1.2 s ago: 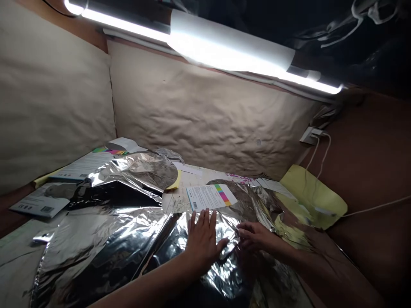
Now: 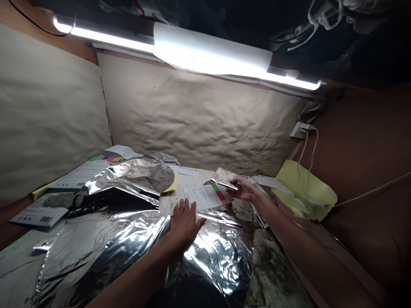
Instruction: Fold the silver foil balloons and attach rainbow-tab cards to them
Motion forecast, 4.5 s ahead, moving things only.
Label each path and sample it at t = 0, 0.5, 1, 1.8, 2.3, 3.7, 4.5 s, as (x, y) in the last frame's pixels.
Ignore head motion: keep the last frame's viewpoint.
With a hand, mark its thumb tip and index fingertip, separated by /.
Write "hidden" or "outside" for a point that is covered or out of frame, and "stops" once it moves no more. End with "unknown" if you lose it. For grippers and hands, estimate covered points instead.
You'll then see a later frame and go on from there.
white card with rainbow tab: (205, 197) (204, 198) (202, 202) (198, 196) (200, 197) (214, 273) (215, 283)
small folded silver foil balloon: (225, 178) (218, 183) (218, 191) (243, 192) (229, 193) hidden hidden
left hand: (205, 217)/(195, 202) (205, 217)/(195, 203) (205, 222)/(197, 192) (208, 213)/(197, 180) (211, 216)/(205, 185) (206, 229)/(206, 221) (200, 230)/(211, 230)
right hand: (229, 180)/(230, 182) (220, 181)/(221, 187) (223, 195)/(223, 198) (247, 197)/(251, 199) (231, 195)/(227, 197) (220, 230)/(221, 226) (217, 247)/(215, 243)

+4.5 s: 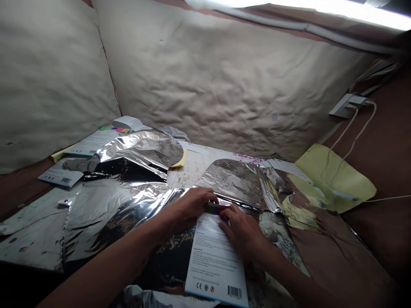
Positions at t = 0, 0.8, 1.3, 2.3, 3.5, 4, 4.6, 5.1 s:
white card with rainbow tab: (216, 255) (221, 261) (209, 237) (207, 224) (109, 123) (113, 129) stops
large curved silver foil balloon: (143, 197) (143, 197) (143, 197) (143, 197) (143, 197) (145, 184) (137, 181) (128, 190)
left hand: (205, 205)/(216, 207) (208, 218)/(213, 210) (220, 201)/(218, 201) (217, 194)/(218, 192) unknown
right hand: (221, 223)/(220, 219) (220, 222)/(219, 213) (223, 203)/(226, 198) (223, 187)/(215, 189) (121, 118)/(124, 125) (161, 134)/(163, 133) (154, 121)/(159, 125) (162, 123)/(163, 125)

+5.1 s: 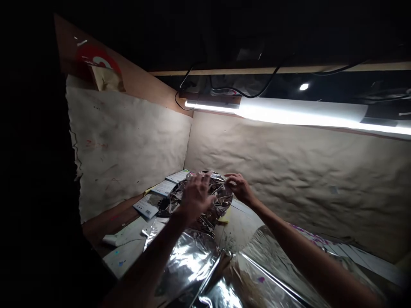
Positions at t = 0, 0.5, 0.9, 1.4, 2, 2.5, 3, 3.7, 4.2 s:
large curved silver foil balloon: (196, 235) (229, 257) (228, 268) (226, 264) (218, 272) (214, 257) (231, 250) (239, 249) (239, 249)
right hand: (225, 183)/(225, 185) (300, 211)/(294, 213) (316, 251)/(308, 240) (313, 252)/(305, 238) (293, 248)/(291, 235) (322, 277)/(314, 265) unknown

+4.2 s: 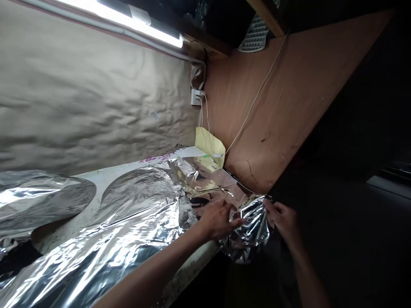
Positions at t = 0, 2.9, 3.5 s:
silver foil balloon: (249, 228) (105, 250) (99, 288)
left hand: (246, 222)/(237, 216) outside outside
right hand: (264, 200)/(272, 216) (158, 190)/(154, 176) (138, 236)/(126, 218)

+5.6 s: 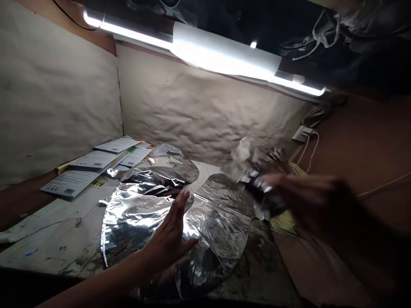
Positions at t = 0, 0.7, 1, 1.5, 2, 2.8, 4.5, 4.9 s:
silver foil balloon: (260, 181) (238, 246) (244, 252) (221, 245) (227, 217) (232, 213) (235, 208) (233, 198)
left hand: (196, 237)/(188, 195) (203, 259)/(219, 266) (197, 270)/(227, 275) (173, 303)/(198, 300) (195, 207)/(192, 214) (222, 222)/(218, 201) (220, 223)/(214, 199) (215, 184)/(208, 167)
right hand: (259, 206)/(246, 202) outside/(266, 287) (278, 304)/(262, 288) (262, 302)/(244, 286) (257, 223)/(260, 232) (252, 218)/(256, 230) (239, 186)/(241, 191) (251, 185)/(253, 185)

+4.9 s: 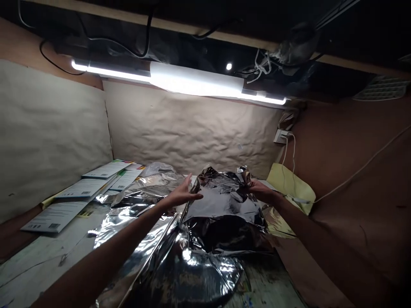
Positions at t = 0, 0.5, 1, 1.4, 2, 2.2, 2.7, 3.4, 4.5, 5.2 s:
silver foil balloon: (223, 208) (220, 225) (213, 241) (214, 238) (216, 264) (217, 266) (217, 274) (208, 244) (221, 246) (212, 250)
left hand: (203, 196)/(196, 181) (202, 221)/(211, 220) unknown
right hand: (238, 193)/(241, 192) (250, 221)/(243, 218) (239, 250)/(232, 242) (240, 247)/(238, 223) outside/(235, 292) outside/(236, 299) outside/(237, 292) (229, 229)/(239, 242) (245, 238)/(245, 229) (221, 254)/(223, 228)

